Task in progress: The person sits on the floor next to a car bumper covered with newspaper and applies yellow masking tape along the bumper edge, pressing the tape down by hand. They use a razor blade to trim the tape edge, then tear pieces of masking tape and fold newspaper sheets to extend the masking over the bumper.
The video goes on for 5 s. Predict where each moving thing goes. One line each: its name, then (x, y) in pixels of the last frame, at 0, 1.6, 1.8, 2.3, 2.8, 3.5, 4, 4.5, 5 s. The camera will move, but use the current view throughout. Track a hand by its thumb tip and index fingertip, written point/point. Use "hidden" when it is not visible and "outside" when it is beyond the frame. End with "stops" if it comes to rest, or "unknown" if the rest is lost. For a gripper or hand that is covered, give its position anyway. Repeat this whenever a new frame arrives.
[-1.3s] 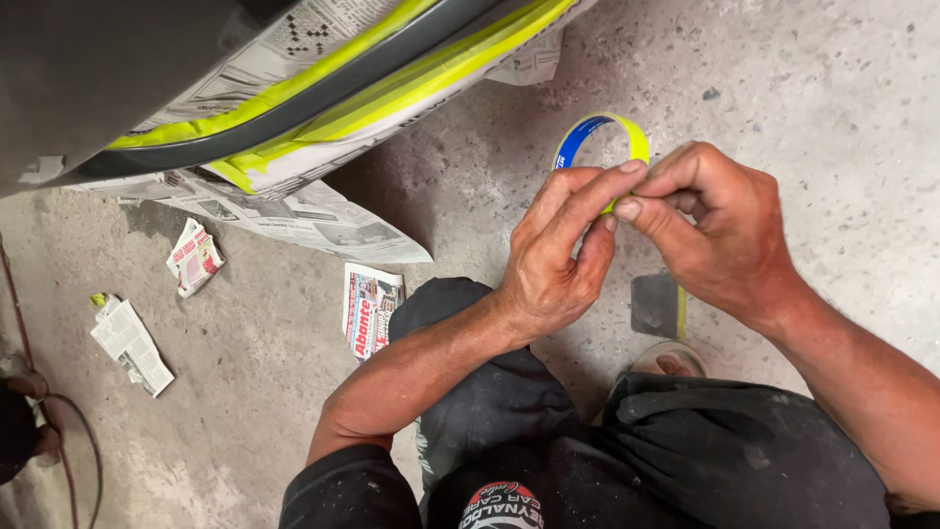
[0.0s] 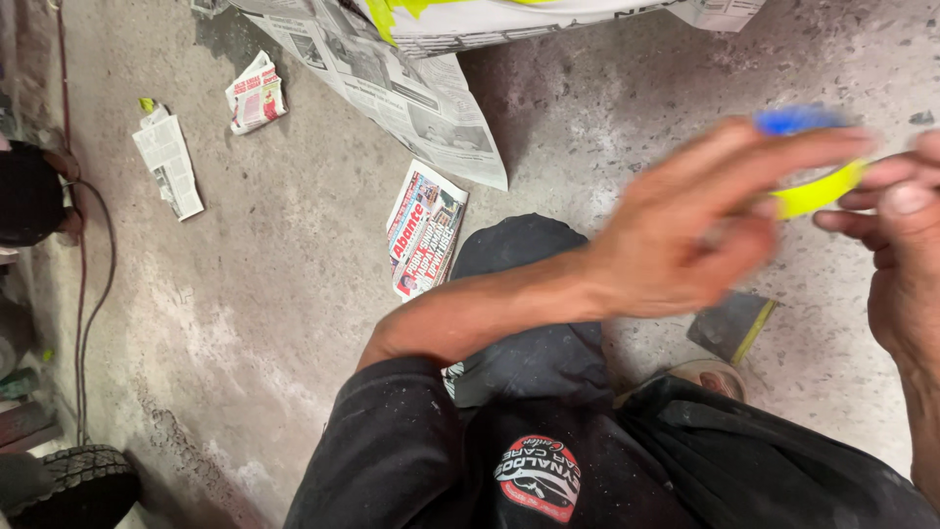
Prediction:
yellow masking tape roll: (808, 162) (388, 27) (546, 192) (695, 173) (710, 144) (727, 151) (755, 173) (771, 186) (781, 194)
left hand: (733, 206)/(796, 159) outside/(352, 7) (531, 179)/(559, 126) (701, 231)/(728, 194) (705, 212)/(741, 185) (697, 226)/(708, 187) (773, 224)/(777, 190) unknown
right hand: (877, 194)/(867, 172) (700, 226)/(712, 202) (679, 258)/(688, 214) (715, 222)/(748, 183) (731, 200)/(757, 188) (731, 229)/(800, 173) unknown

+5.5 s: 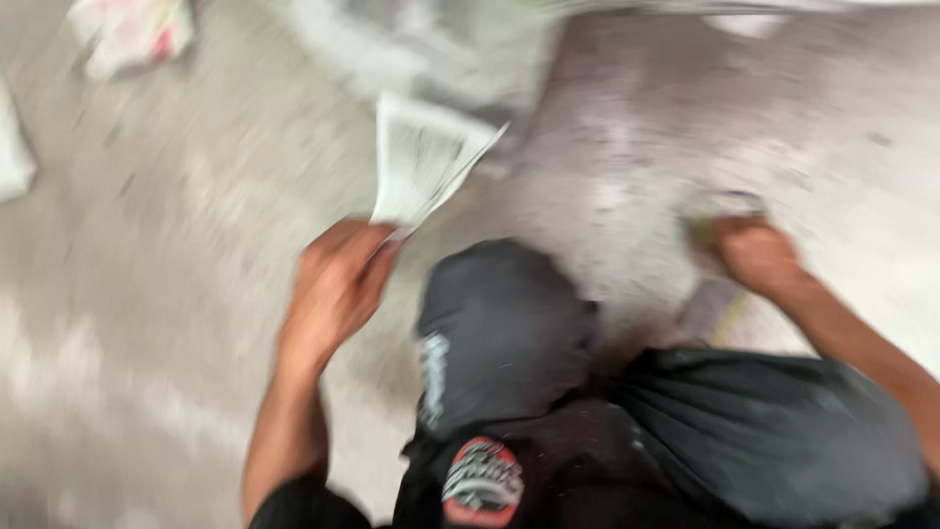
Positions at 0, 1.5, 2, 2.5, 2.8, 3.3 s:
yellow masking tape roll: (723, 217) (702, 283) stops
Abante newspaper front page: (426, 162) (840, 196) (745, 152) (706, 156) (833, 261) (912, 291)
left hand: (398, 242)/(397, 231) outside (893, 264)/(934, 254) (912, 266)/outside (915, 266)/(926, 239) outside
right hand: (704, 241)/(712, 229) outside outside (893, 271)/(895, 278) outside outside

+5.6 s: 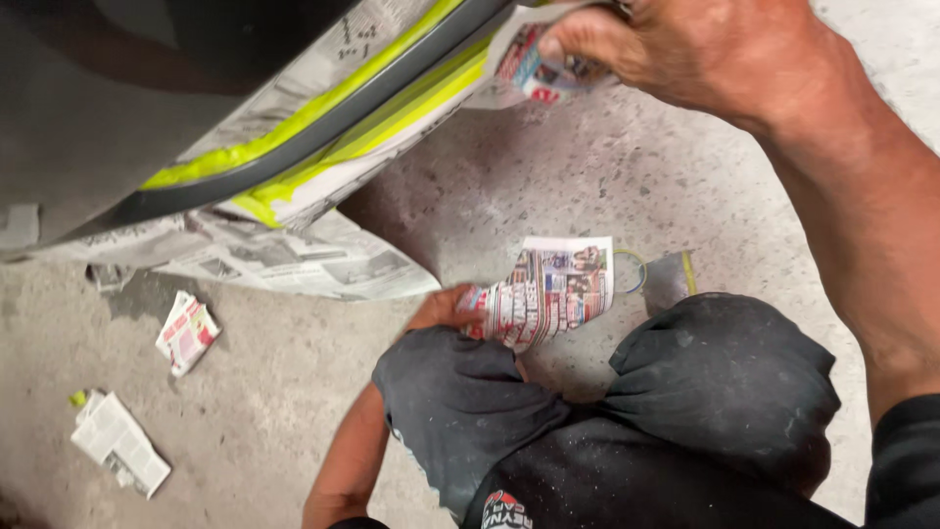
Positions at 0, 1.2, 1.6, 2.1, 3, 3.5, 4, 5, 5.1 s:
torn newspaper strip: (540, 59) (523, 157) (533, 152) (532, 148) (553, 207) (556, 221) (581, 194) (584, 289) (600, 297)
left hand: (485, 306)/(481, 282) (479, 212)/(481, 181) (488, 224)/(483, 202) (477, 211)/(462, 209) (522, 210)/(520, 199) (548, 230)/(540, 218) (523, 222)/(516, 219) (558, 278)/(596, 253) (555, 262)/(583, 244)
right hand: (542, 61)/(558, 31) (580, 223)/(566, 149) (576, 198)/(588, 176) (583, 185)/(600, 147) (543, 232)/(555, 189) (558, 216)/(574, 196) (642, 128)/(653, 141) (577, 218)/(559, 213) (561, 216)/(542, 206)

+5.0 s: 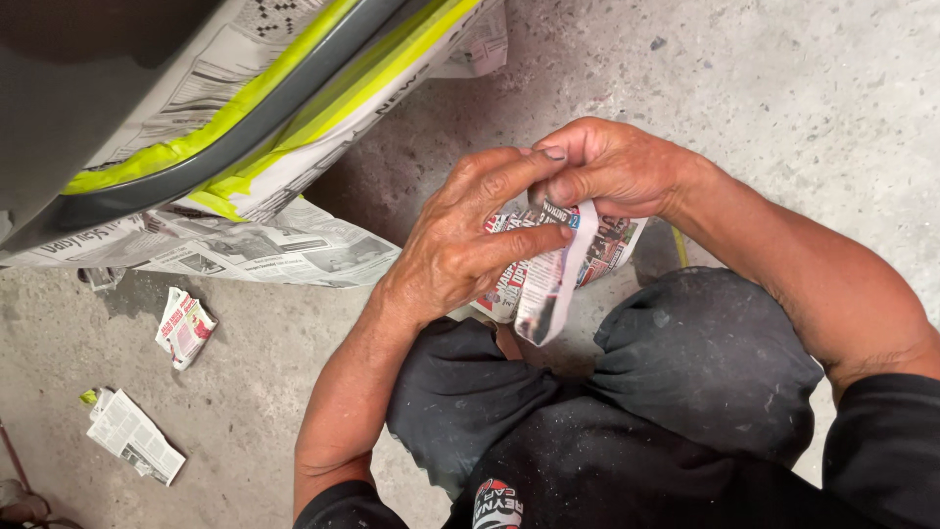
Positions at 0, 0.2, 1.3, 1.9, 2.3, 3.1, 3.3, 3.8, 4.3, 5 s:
yellow masking tape roll: hidden hidden hidden hidden hidden hidden hidden hidden (616, 244) (527, 35)
Abante newspaper front page: (566, 253) (566, 253) (566, 253) (566, 253) (547, 249) (536, 278) (533, 274) (534, 288) stops
torn newspaper strip: (557, 267) (575, 274) (600, 172) (584, 161) (545, 173) (532, 170) (547, 182) (551, 188) (552, 169) (534, 145)
left hand: (528, 258)/(563, 230) (525, 241)/(551, 221) (527, 157)/(518, 166) (549, 145)/(537, 153) (517, 158)/(508, 166) (518, 161)/(512, 155) (538, 167)/(527, 160) (532, 180)/(523, 171) (532, 152)/(527, 141) (493, 140)/(487, 110)
right hand: (549, 191)/(531, 187) (533, 190)/(514, 181) (656, 151)/(665, 146) (666, 259)/(673, 244) (619, 279)/(630, 232) (609, 279)/(589, 257) (611, 286)/(587, 262) (583, 266)/(580, 259) (621, 270)/(615, 257) (536, 113)/(529, 24)

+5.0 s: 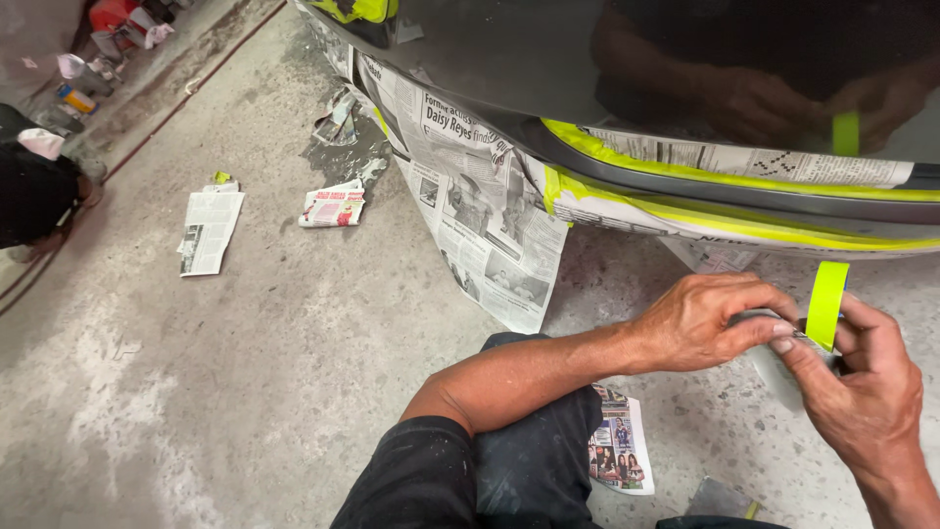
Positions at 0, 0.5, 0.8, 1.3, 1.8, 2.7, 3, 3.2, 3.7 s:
yellow masking tape roll: (827, 304) (833, 309) (878, 326) (874, 362) (793, 354) (770, 353) (773, 360) (778, 363) (749, 343)
torn newspaper strip: (778, 360) (775, 351) (800, 359) (770, 368) (749, 367) hidden hidden hidden hidden
left hand: (777, 334)/(786, 316) (780, 307)/(779, 299) (792, 326)/(794, 313) (757, 335)/(774, 325) (734, 362)/(773, 357) (744, 359)/(775, 350) (747, 359)/(769, 350) (747, 361)/(773, 348) (729, 337)/(758, 333)
right hand: (785, 345)/(833, 301) (781, 342)/(836, 317) (820, 358)/(873, 342) (829, 405)/(857, 395) (803, 413)/(799, 389) (780, 408)/(764, 388) (788, 411)/(769, 381) (788, 405)/(775, 386) (758, 375)/(738, 357)

